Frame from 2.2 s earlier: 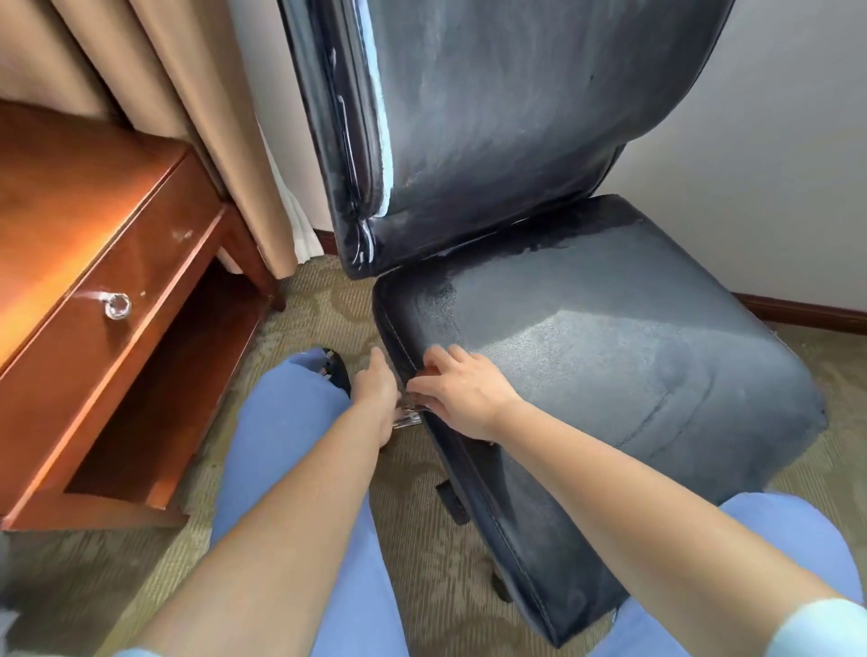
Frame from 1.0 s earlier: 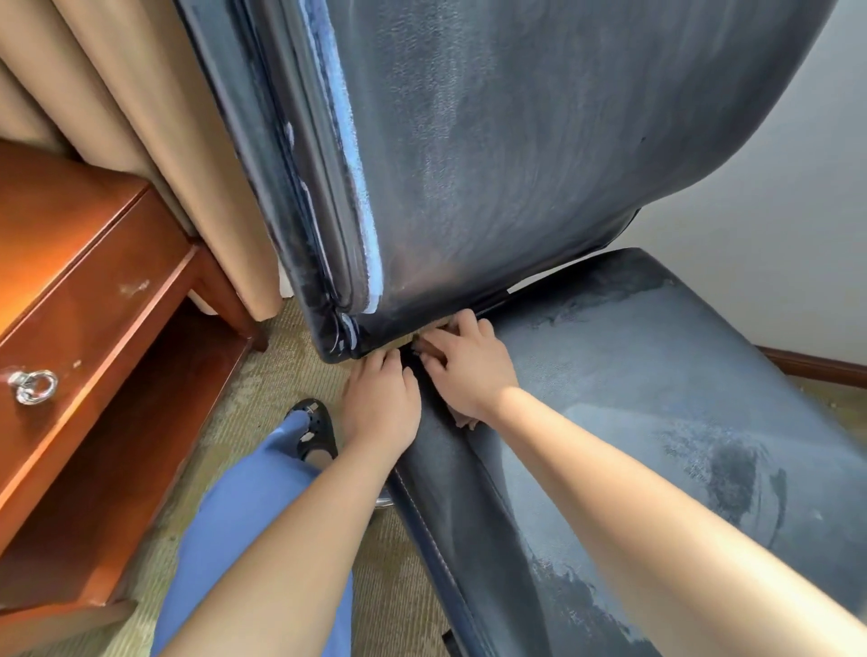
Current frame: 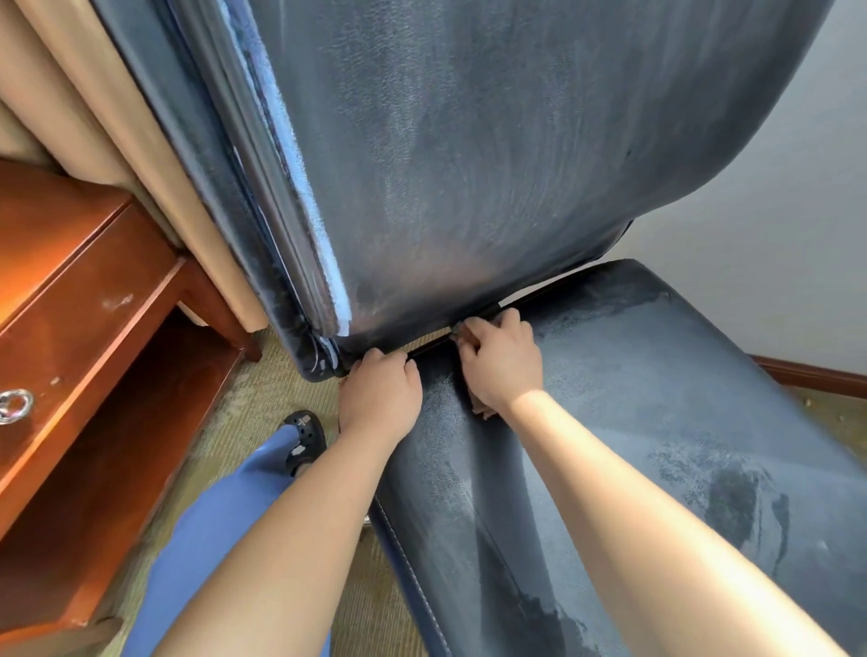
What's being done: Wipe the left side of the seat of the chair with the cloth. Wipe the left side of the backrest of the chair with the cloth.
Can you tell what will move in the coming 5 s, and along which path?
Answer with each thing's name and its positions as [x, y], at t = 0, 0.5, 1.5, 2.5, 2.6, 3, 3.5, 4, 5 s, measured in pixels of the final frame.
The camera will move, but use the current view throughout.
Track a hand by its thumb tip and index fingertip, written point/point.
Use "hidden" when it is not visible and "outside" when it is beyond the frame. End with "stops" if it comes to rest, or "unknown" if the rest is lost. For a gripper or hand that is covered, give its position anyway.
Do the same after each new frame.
brown cloth: [478, 401] [479, 406] [481, 385] [409, 457] [420, 479] [384, 535] outside [514, 623] [358, 186]
black leather office chair: [494, 255] [494, 255] [494, 255] [494, 255] [494, 255] [494, 255] [494, 255] [494, 255] [539, 219]
left hand: [402, 358]/[400, 359] [418, 359]/[417, 347] [367, 368]/[379, 349] [299, 398]/[319, 402] [306, 406]/[323, 415] [343, 466]/[358, 473] [394, 542]/[403, 569] [363, 485]/[384, 491] outside
right hand: [464, 334]/[464, 325] [461, 339]/[463, 330] [477, 325]/[480, 318] [360, 402]/[356, 386] [366, 424]/[353, 403] [398, 543]/[375, 531] [464, 656]/[420, 631] [473, 555]/[431, 521] [357, 15]/outside

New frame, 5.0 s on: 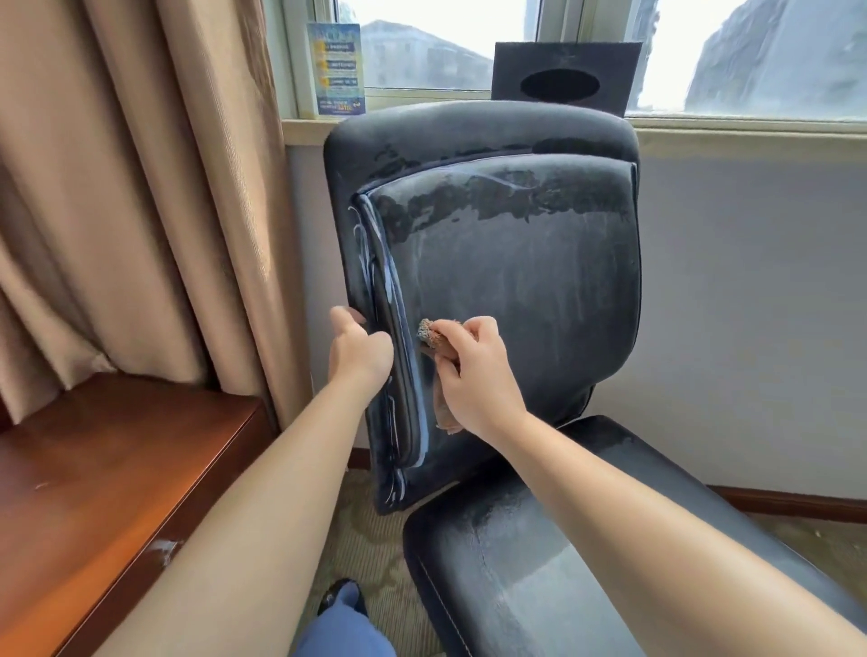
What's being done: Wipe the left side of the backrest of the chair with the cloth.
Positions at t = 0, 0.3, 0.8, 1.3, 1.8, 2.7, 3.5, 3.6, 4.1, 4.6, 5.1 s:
brown cloth: [443, 396] [451, 410] [455, 460] [452, 462] [448, 442] [437, 343] [422, 309] [426, 296] [436, 265] [444, 247] [453, 241]
black leather office chair: [522, 393] [525, 397] [482, 450] [470, 446] [465, 447] [465, 427] [458, 418] [458, 416] [452, 388] [446, 376] [441, 376]
left hand: [369, 340]/[358, 323] [354, 360]/[344, 338] [316, 408]/[310, 404] [307, 362]/[293, 358] [315, 346]/[306, 339] [315, 314]/[297, 329] [301, 230]/[268, 150] [322, 201]/[302, 125] [367, 155]/[395, 125] [390, 140]/[422, 119] [399, 151]/[421, 119]
right hand: [443, 349]/[430, 319] [450, 356]/[437, 324] [450, 393]/[437, 350] [442, 376]/[420, 322] [443, 357]/[419, 306] [435, 267]/[416, 223] [418, 222]/[394, 178] [422, 210]/[399, 164] [431, 188]/[414, 153] [442, 172]/[425, 146] [458, 165]/[440, 147]

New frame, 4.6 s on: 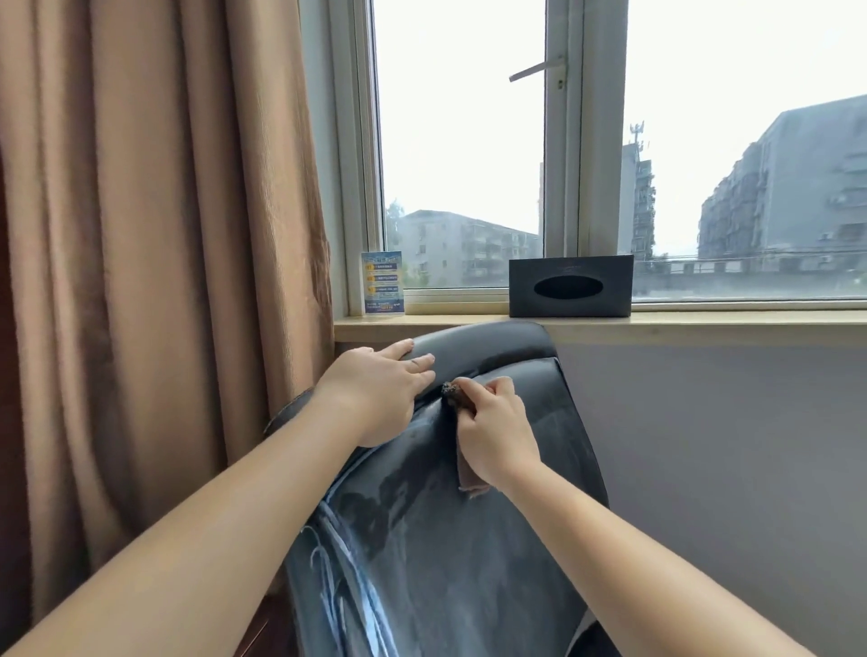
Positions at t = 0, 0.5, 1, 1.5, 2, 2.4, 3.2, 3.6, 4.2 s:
brown cloth: [467, 466] [477, 456] [477, 443] [477, 451] [469, 465] [461, 461] [439, 491] [448, 491] [438, 501]
black leather office chair: [481, 582] [478, 581] [478, 577] [476, 579] [479, 584] [474, 583] [486, 608] [488, 593] [485, 597]
left hand: [416, 381]/[444, 357] [424, 389]/[443, 357] [428, 383]/[443, 362] [427, 384]/[442, 362] [434, 380]/[444, 363] [430, 379]/[440, 365] [390, 395]/[415, 371] [381, 398]/[411, 371] [371, 414]/[411, 376]
right hand: [463, 398]/[448, 374] [477, 389]/[462, 370] [483, 379]/[473, 361] [481, 389]/[466, 367] [463, 394]/[448, 373] [463, 392]/[447, 373] [432, 409]/[418, 384] [440, 413]/[423, 386] [428, 416]/[410, 390]

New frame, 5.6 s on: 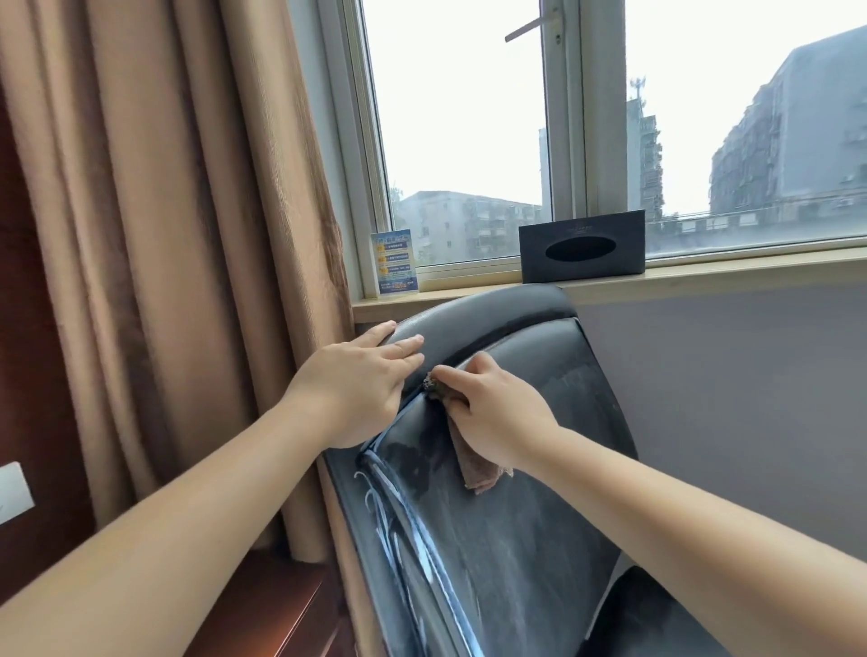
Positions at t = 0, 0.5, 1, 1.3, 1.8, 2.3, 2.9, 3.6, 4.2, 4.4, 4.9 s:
brown cloth: [471, 459] [465, 466] [465, 475] [463, 477] [466, 454] [479, 449] [457, 460] [448, 477] [437, 486] [429, 496] [427, 492]
black leather office chair: [528, 549] [534, 552] [536, 566] [540, 565] [541, 546] [555, 535] [548, 535] [543, 542] [540, 551] stops
left hand: [408, 366]/[435, 337] [404, 360]/[431, 336] [397, 364]/[427, 342] [396, 362]/[427, 344] [399, 355]/[432, 330] [414, 351]/[437, 324] [402, 352]/[422, 328] [401, 355]/[421, 327] [389, 359]/[412, 335] [384, 361]/[411, 336] [378, 363]/[408, 340]
right hand: [445, 386]/[427, 362] [441, 386]/[425, 362] [448, 395]/[432, 374] [446, 395]/[429, 366] [454, 377]/[443, 356] [469, 376]/[454, 353] [435, 388]/[417, 365] [423, 403]/[403, 377] [414, 409]/[400, 384] [403, 419]/[389, 393] [406, 412]/[392, 386]

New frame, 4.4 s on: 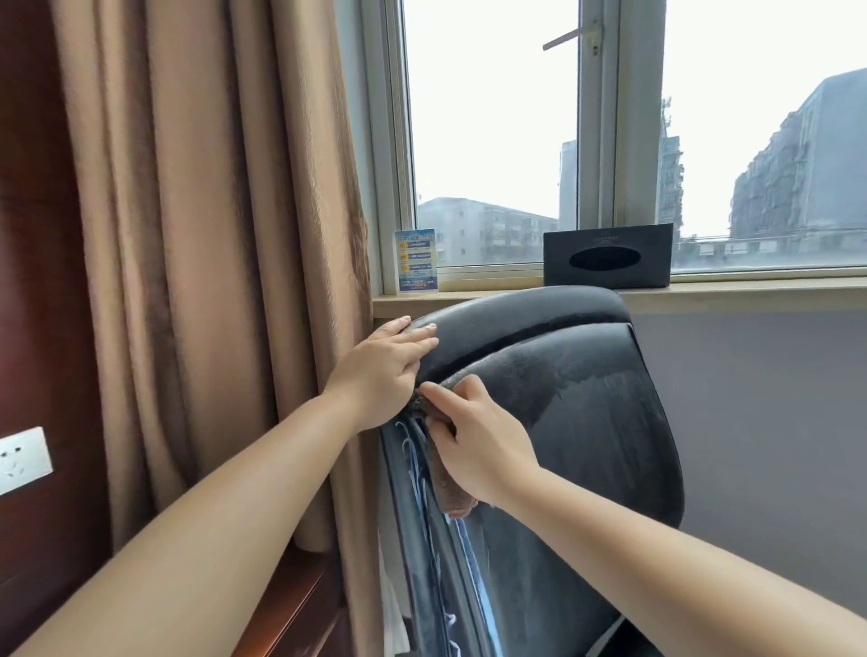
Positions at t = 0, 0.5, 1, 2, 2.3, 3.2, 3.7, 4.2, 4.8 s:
brown cloth: [450, 486] [448, 483] [448, 489] [466, 491] [473, 516] [482, 534] [486, 526] [492, 521] [503, 513]
black leather office chair: [557, 558] [557, 557] [558, 561] [563, 561] [565, 568] [566, 584] [562, 582] [559, 585] [553, 584]
left hand: [411, 350]/[438, 328] [405, 353]/[435, 332] [393, 358]/[428, 334] [394, 365]/[427, 336] [401, 376]/[425, 340] [409, 357]/[390, 379] [406, 368]/[407, 393] stops
right hand: [429, 408]/[415, 383] [431, 402]/[418, 375] [422, 411]/[407, 386] [423, 413]/[403, 392] [435, 450]/[421, 442] [454, 484]/[437, 461] [458, 471]/[440, 442] [467, 475]/[438, 438] [471, 468]/[443, 445]

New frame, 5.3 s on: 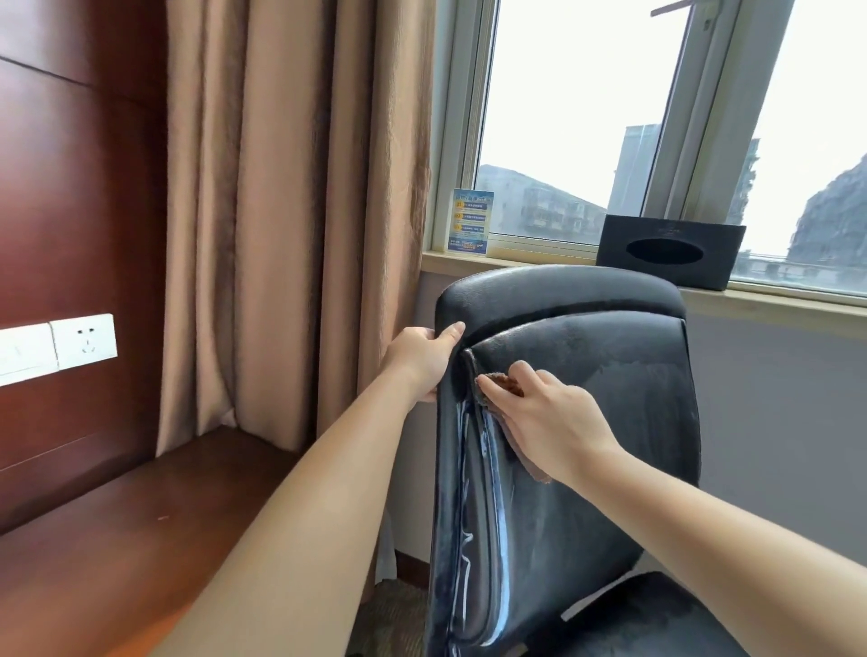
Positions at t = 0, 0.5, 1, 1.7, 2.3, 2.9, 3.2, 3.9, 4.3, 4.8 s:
brown cloth: [526, 459] [516, 440] [500, 447] [496, 441] [526, 459] [530, 457] [531, 500] [548, 505] [537, 518] [526, 501]
left hand: [460, 320]/[456, 350] [459, 326]/[452, 358] [457, 329]/[453, 351] [458, 337]/[461, 359] [459, 344]/[459, 369] [447, 360]/[442, 367] [446, 363]/[441, 369] stops
right hand: [525, 428]/[494, 383] [500, 393]/[490, 361] [483, 396]/[476, 362] [480, 379]/[474, 351] [501, 405]/[496, 390] [509, 398]/[502, 384] [504, 440]/[496, 421] [516, 450]/[495, 442] [512, 465]/[494, 452] [501, 446]/[492, 433]

